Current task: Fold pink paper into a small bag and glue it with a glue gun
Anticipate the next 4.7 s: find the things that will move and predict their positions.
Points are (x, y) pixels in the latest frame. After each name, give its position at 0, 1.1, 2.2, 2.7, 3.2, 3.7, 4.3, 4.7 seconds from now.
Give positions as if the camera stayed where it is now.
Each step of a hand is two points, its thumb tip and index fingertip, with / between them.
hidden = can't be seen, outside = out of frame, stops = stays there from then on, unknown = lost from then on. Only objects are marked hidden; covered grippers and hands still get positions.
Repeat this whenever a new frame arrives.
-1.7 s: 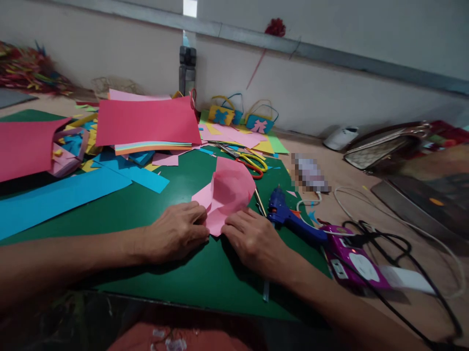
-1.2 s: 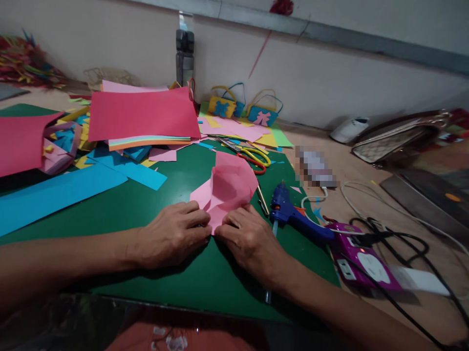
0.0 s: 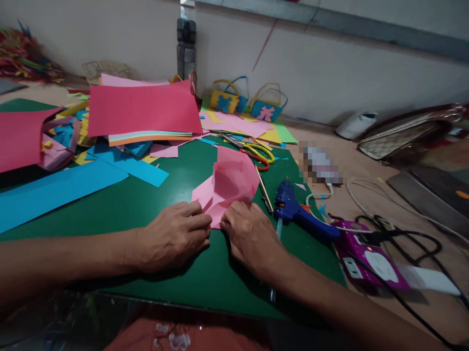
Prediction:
left hand: (210, 241)/(204, 237) (212, 248)/(212, 234) (221, 281)/(219, 232) (218, 276)/(216, 234) (217, 268)/(212, 237) (214, 261)/(213, 234) (216, 263)/(210, 236) (216, 263)/(209, 235)
right hand: (227, 221)/(226, 229) (244, 219)/(238, 227) (239, 239)/(223, 224) (237, 244)/(223, 228) (240, 250)/(227, 237) (243, 251)/(231, 239) (233, 226)/(233, 234) (230, 223)/(231, 231)

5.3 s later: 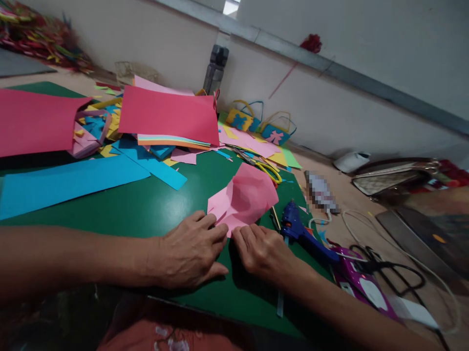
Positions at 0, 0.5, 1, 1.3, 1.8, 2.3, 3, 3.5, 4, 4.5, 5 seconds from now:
folded pink paper bag: (243, 199) (243, 198) (242, 200) (242, 199) (242, 200) (238, 199) (251, 201) (273, 203) (279, 213) (273, 217) (278, 217)
left hand: (227, 273)/(219, 246) (225, 261)/(212, 252) (225, 268)/(221, 246) (225, 267)/(218, 247) (223, 266)/(217, 249) (224, 266)/(224, 247) (227, 250)/(243, 236) (254, 233)/(259, 204) (269, 234)/(252, 231) (273, 234)/(249, 244) (277, 237)/(254, 244)
right hand: (240, 235)/(239, 242) (236, 237)/(234, 243) (247, 242)/(244, 248) (240, 244)/(239, 248) (242, 243)/(240, 249) (250, 233)/(242, 234) (242, 221)/(234, 222) (276, 213)/(272, 224) (293, 208)/(288, 218) (285, 211)/(281, 217) (295, 210)/(295, 195)

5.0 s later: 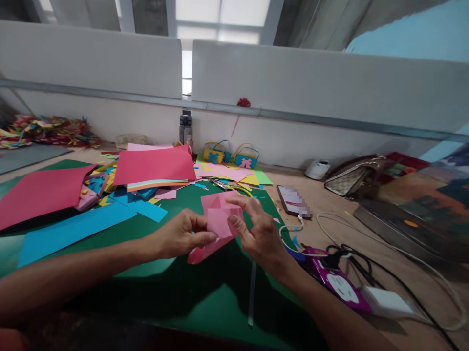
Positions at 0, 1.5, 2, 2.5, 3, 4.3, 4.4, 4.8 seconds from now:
folded pink paper bag: (218, 222) (212, 229) (224, 233) (230, 230) (231, 230) (229, 226) (229, 221) (224, 216)
left hand: (219, 238)/(205, 248) (216, 238)/(213, 239) (218, 244)/(212, 242) (211, 250)/(215, 246) (210, 245)/(213, 249) (214, 259)/(218, 262) (211, 247)/(217, 249) (212, 240)/(216, 241)
right hand: (229, 215)/(226, 204) (217, 238)/(221, 211) (225, 229)/(221, 208) (230, 226)/(227, 206) (231, 224)/(227, 207) (227, 228)/(224, 219) (231, 227)/(228, 222) (220, 239)/(221, 240)

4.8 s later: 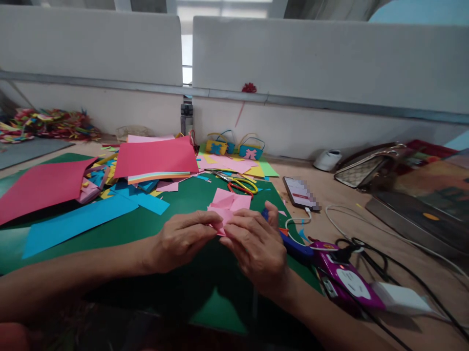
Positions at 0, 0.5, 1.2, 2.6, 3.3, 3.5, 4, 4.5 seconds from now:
folded pink paper bag: (228, 209) (227, 208) (225, 209) (216, 208) (216, 207) (218, 206) (216, 208) (220, 206)
left hand: (216, 234)/(219, 235) (217, 231)/(218, 232) (215, 231)/(214, 236) (216, 236)/(218, 239) (211, 227)/(213, 232) (211, 232)/(217, 235) (209, 236)/(213, 240) (214, 234)/(206, 226)
right hand: (223, 233)/(224, 234) (226, 231)/(225, 238) (227, 230)/(226, 235) (228, 237)/(218, 241) (231, 233)/(223, 238) (229, 239)/(220, 239) (231, 240)/(221, 241) (236, 225)/(231, 231)

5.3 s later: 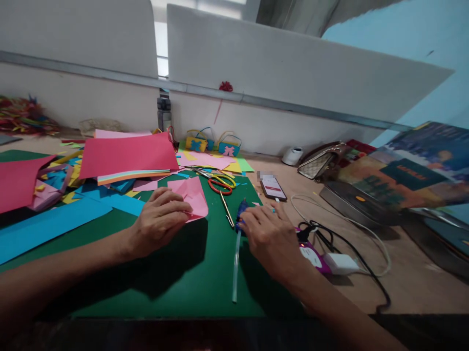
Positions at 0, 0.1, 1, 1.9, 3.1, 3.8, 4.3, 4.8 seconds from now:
folded pink paper bag: (189, 199) (189, 200) (180, 202) (175, 206) (175, 207) (179, 203) (188, 206) (192, 207)
blue hot glue gun: (245, 216) (245, 219) (267, 232) (248, 245) (245, 254) (249, 207) (241, 214) (250, 217)
left hand: (188, 215)/(188, 222) (188, 216)/(188, 222) (187, 223)/(189, 227) (188, 231)/(187, 234) (189, 233)/(187, 237) (188, 222)/(187, 229) (191, 223)/(185, 232) (194, 225)/(192, 223)
right hand: (242, 220)/(241, 224) (263, 230)/(254, 224) (258, 252)/(252, 250) (242, 261)/(240, 257) (249, 271)/(238, 235) (269, 212)/(257, 193) (243, 225)/(236, 212) (201, 227)/(197, 231)

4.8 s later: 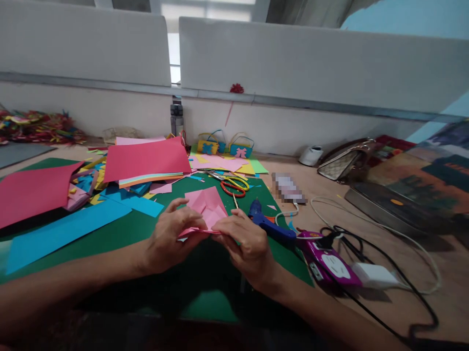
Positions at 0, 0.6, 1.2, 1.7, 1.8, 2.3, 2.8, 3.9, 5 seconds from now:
folded pink paper bag: (206, 211) (208, 209) (211, 208) (207, 208) (207, 207) (215, 246) (206, 244) (206, 237) (204, 236)
left hand: (209, 229)/(206, 227) (210, 234)/(212, 237) (206, 238)/(211, 240) (202, 238)/(210, 242) (201, 236)/(210, 240) (187, 192)/(199, 182) (212, 240)/(210, 222) (212, 232)/(213, 218) (212, 220)/(210, 236)
right hand: (215, 231)/(212, 235) (218, 233)/(214, 238) (223, 238)/(212, 239) (224, 238)/(211, 238) (223, 236)/(211, 236) (241, 202)/(236, 209) (231, 201)/(228, 211) (219, 222)/(218, 221) (219, 242)/(213, 217)

